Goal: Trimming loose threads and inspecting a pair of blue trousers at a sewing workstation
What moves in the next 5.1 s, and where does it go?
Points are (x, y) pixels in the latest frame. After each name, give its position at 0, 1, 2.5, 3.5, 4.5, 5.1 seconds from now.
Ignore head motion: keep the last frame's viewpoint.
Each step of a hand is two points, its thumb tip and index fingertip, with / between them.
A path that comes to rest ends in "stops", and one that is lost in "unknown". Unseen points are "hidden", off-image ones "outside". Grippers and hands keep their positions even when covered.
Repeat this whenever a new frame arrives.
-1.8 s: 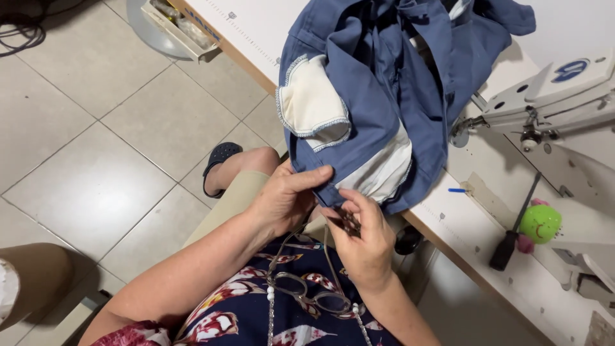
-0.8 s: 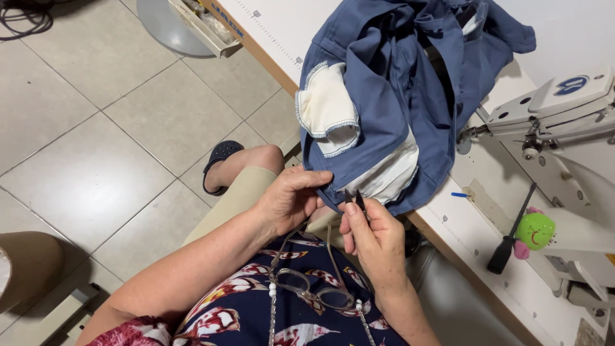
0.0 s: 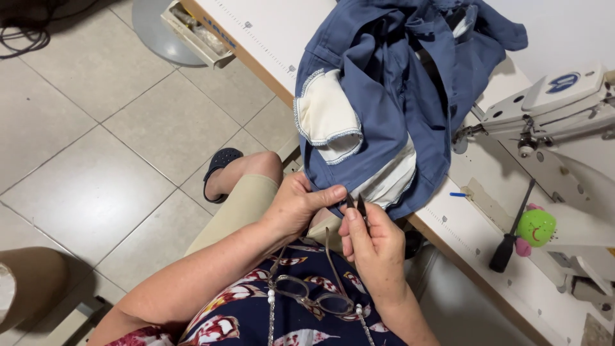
blue trousers: (394, 88) (394, 101) stops
black thread snips: (358, 209) (377, 213) (369, 215) (371, 213) (375, 216) (379, 215)
left hand: (345, 192)/(343, 198) (354, 195)/(351, 193) (357, 198)/(345, 209) (355, 203)/(352, 199) (360, 189)/(356, 173) (366, 199)/(360, 193)
right hand: (350, 211)/(340, 213) (369, 217)/(358, 209) (359, 214)/(350, 234) (364, 214)/(356, 236) (368, 218)/(362, 225) (372, 215)/(368, 220)

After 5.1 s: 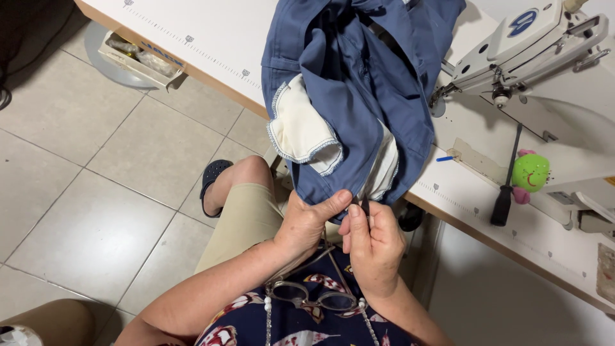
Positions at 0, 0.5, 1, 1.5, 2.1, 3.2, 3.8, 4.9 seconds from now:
black thread snips: (363, 207) (359, 205) (362, 205) (367, 207) (359, 205) (355, 204) (361, 203) (357, 195)
left hand: (348, 193)/(341, 187) (342, 193)/(336, 172) (347, 196)/(340, 187) (340, 192)/(335, 168) (340, 191)/(334, 171) (336, 185)/(335, 163) (337, 183)/(336, 165) (339, 187)/(331, 165)
right hand: (355, 209)/(354, 214) (349, 207)/(350, 222) (354, 207)/(352, 214) (356, 210)/(357, 222) (350, 208)/(351, 224) (347, 209)/(350, 217) (352, 207)/(354, 220) (349, 196)/(348, 213)

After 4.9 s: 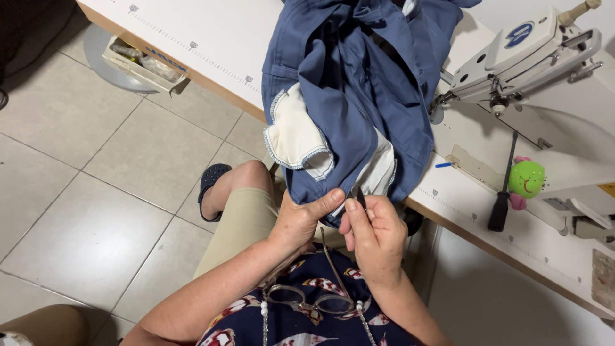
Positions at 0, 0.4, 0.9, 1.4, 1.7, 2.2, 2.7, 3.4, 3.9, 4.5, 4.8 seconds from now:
blue trousers: (356, 94) (351, 95) (353, 96) (356, 96) (356, 95) (347, 82) (360, 56) (356, 56) stops
black thread snips: (359, 201) (366, 205) (361, 204) (363, 198) (356, 196) (375, 173) (376, 130) (371, 123) stops
left hand: (341, 193)/(332, 171) (336, 193)/(333, 169) (336, 194)/(333, 171) (342, 199)/(334, 179) (333, 193)/(325, 175) (316, 183)/(315, 148) (350, 100)/(341, 104) (339, 97)/(334, 103) (343, 104)/(337, 107) (348, 125)/(341, 124) (350, 134)/(338, 129)
right hand: (352, 202)/(350, 219) (356, 208)/(356, 220) (352, 207)/(350, 220) (355, 200)/(354, 215) (346, 193)/(342, 211) (368, 171)/(361, 170) (366, 125)/(360, 127) (360, 120)/(354, 115) (359, 122)/(353, 119) (359, 124)/(352, 123) (359, 124)/(353, 128)

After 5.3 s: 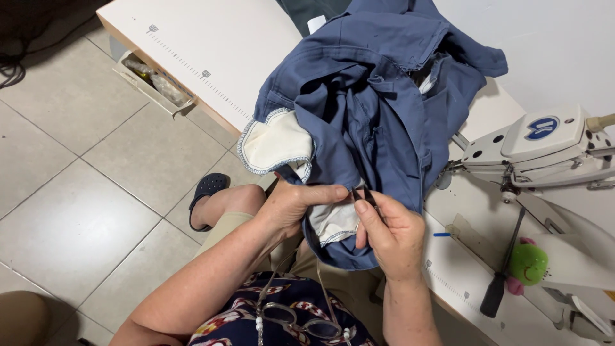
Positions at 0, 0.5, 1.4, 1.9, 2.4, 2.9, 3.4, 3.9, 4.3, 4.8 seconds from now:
black thread snips: (369, 204) (370, 205) (367, 199) (365, 200) (364, 197) (358, 196) (365, 188) (360, 188) (364, 201) (363, 222)
left hand: (351, 199)/(341, 175) (346, 199)/(340, 175) (345, 196)/(338, 178) (343, 198)/(332, 177) (346, 184)/(338, 174) (341, 184)/(332, 176) (344, 195)/(331, 171) (336, 179)/(325, 163) (349, 182)/(333, 164) (347, 185)/(329, 155)
right hand: (356, 202)/(351, 194) (359, 202)/(353, 191) (355, 199)/(352, 191) (356, 200)/(351, 193) (354, 198)/(347, 198) (348, 195)/(339, 200) (354, 185)/(343, 199) (346, 184)/(342, 200) (346, 189)/(348, 212) (342, 208)/(351, 223)

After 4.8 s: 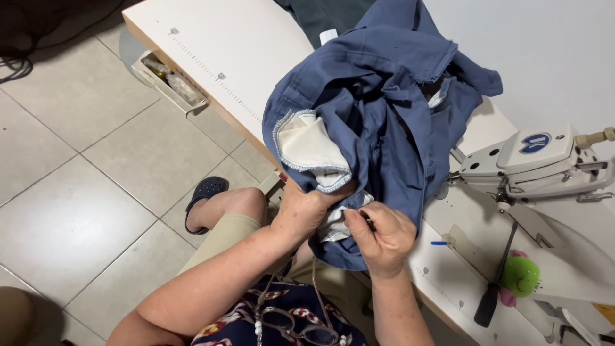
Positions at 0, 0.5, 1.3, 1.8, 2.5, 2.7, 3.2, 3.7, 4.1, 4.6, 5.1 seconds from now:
black thread snips: (368, 221) (369, 226) (370, 235) (365, 234) (358, 221) (355, 216) (356, 220) (356, 219) (353, 217) (352, 211) (355, 223)
left hand: (354, 185)/(337, 157) (352, 185)/(338, 157) (346, 226)/(342, 196) (347, 228)/(337, 202) (343, 212)/(342, 195) (340, 198)/(339, 196) (338, 199)/(343, 196) (339, 200)/(339, 191) (337, 197)/(335, 190) (335, 194)/(328, 197) (348, 196)/(344, 182)
right hand: (349, 206)/(356, 221) (338, 243)/(346, 240) (359, 232)/(356, 220) (352, 233)/(350, 224) (348, 226)/(342, 220) (343, 216)/(337, 227) (343, 220)/(341, 230) (343, 218)/(343, 228) (339, 215)/(338, 230) (337, 210)/(337, 226) (332, 208)/(341, 223)

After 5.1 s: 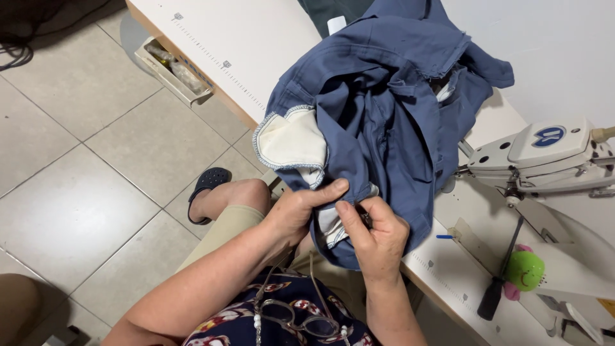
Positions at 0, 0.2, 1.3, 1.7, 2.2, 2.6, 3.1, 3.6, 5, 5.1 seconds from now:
black thread snips: (363, 216) (360, 214) (360, 221) (359, 251) (372, 218) (371, 216) (370, 213) (369, 212) (373, 231) (378, 233)
left hand: (357, 190)/(352, 175) (353, 186)/(342, 168) (347, 183)/(340, 166) (337, 171)/(344, 160) (341, 185)/(349, 189) (341, 187)/(347, 184) (344, 188)/(345, 178) (347, 192)/(342, 180) (347, 224)/(344, 194) (349, 224)/(346, 195)
right hand: (340, 201)/(348, 217) (341, 199)/(344, 214) (337, 202)/(349, 209) (332, 242)/(342, 240) (360, 216)/(355, 205) (356, 214)/(353, 204) (357, 211)/(352, 203) (355, 210)/(352, 210) (362, 230)/(356, 224) (365, 229)/(358, 227)

